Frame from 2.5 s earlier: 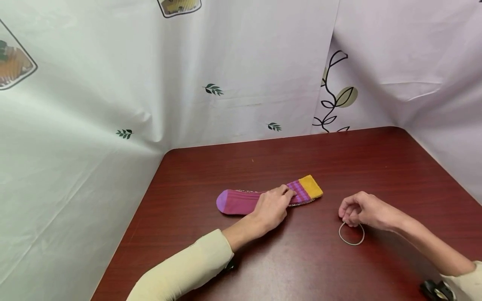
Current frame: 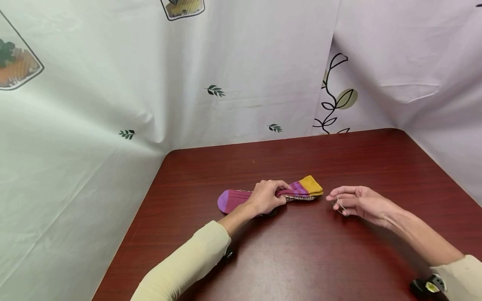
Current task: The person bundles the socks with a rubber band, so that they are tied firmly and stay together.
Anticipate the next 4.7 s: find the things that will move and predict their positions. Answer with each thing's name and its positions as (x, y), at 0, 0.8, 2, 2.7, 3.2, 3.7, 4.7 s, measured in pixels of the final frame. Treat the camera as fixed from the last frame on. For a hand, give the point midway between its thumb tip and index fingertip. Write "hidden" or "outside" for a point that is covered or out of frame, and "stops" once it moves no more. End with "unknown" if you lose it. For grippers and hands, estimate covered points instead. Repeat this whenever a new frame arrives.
pale rubber band: (341, 206) (340, 201) (321, 193) (321, 192) (322, 192) (321, 192) (314, 190)
left hand: (286, 195) (286, 196) (288, 198) (304, 198) stops
right hand: (332, 200) (329, 194) (314, 186) (315, 185) (316, 185) (315, 182) (308, 183)

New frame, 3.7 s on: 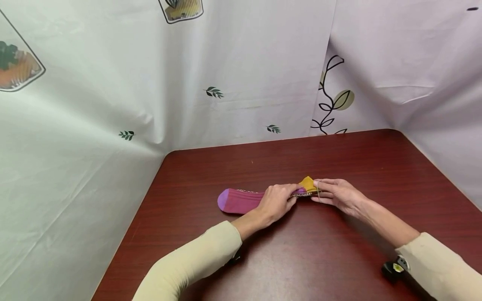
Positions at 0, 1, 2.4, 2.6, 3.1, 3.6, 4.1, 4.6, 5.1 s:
pale rubber band: (318, 191) (312, 189) (307, 189) (307, 189) (307, 188) (306, 188) (302, 193) stops
right hand: (312, 182) (305, 183) (301, 187) (301, 188) (300, 187) (298, 186) (295, 190) (296, 194) (297, 194)

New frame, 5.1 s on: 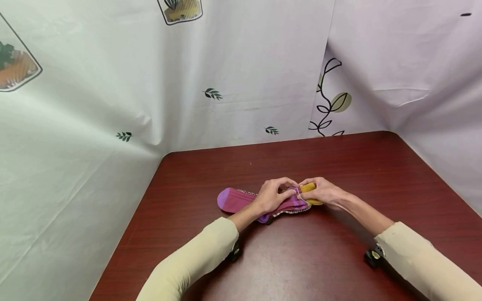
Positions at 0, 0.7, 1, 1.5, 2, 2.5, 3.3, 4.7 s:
left hand: (295, 191) (293, 187) (293, 187) (302, 200) (297, 197) (295, 194) (291, 191) (285, 190)
right hand: (296, 195) (299, 197) (298, 196) (299, 195) (299, 193) (298, 196) (299, 203) (292, 207)

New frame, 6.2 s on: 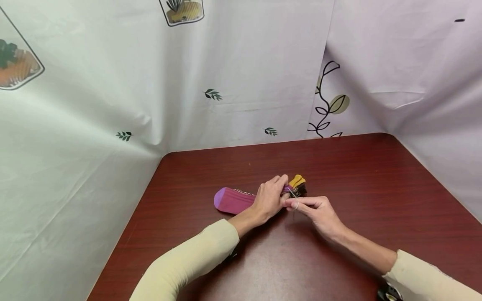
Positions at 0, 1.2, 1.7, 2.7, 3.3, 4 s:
right hand: (287, 204) (303, 194) (299, 196) (298, 193) (300, 191) (294, 191)

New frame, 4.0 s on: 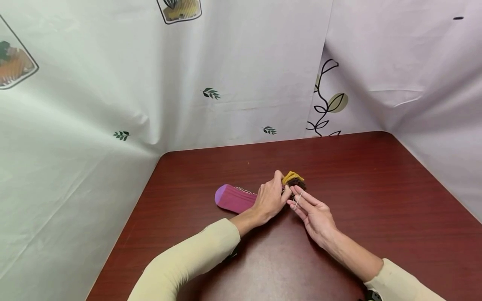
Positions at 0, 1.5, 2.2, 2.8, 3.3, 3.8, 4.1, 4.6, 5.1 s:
pale rubber band: (297, 200) (301, 193) (305, 190) (304, 191) (304, 193) (305, 194) stops
left hand: (283, 185) (286, 188) (293, 195) (300, 198) (291, 187) (292, 185) (292, 187) (295, 190) (298, 193)
right hand: (293, 190) (298, 183) (301, 184) (300, 185) (302, 187) (304, 188) (303, 188) (299, 192) (299, 194)

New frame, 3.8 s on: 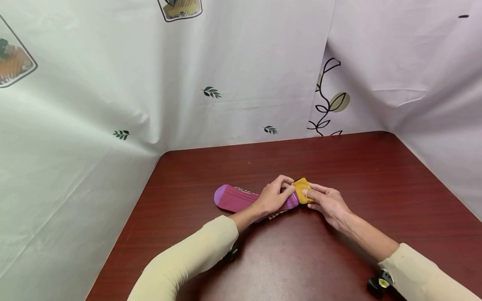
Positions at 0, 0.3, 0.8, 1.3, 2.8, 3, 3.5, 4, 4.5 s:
pale rubber band: (306, 195) (305, 195) (305, 196) (304, 198) (300, 201) (299, 201) (298, 201) (298, 201) (301, 204)
left hand: (293, 185) (293, 187) (295, 190) (298, 193) (297, 195) (293, 196) (293, 195) (294, 194) (298, 202)
right hand: (305, 188) (304, 189) (300, 192) (300, 195) (295, 197) (295, 198) (293, 198) (296, 197) (301, 201)

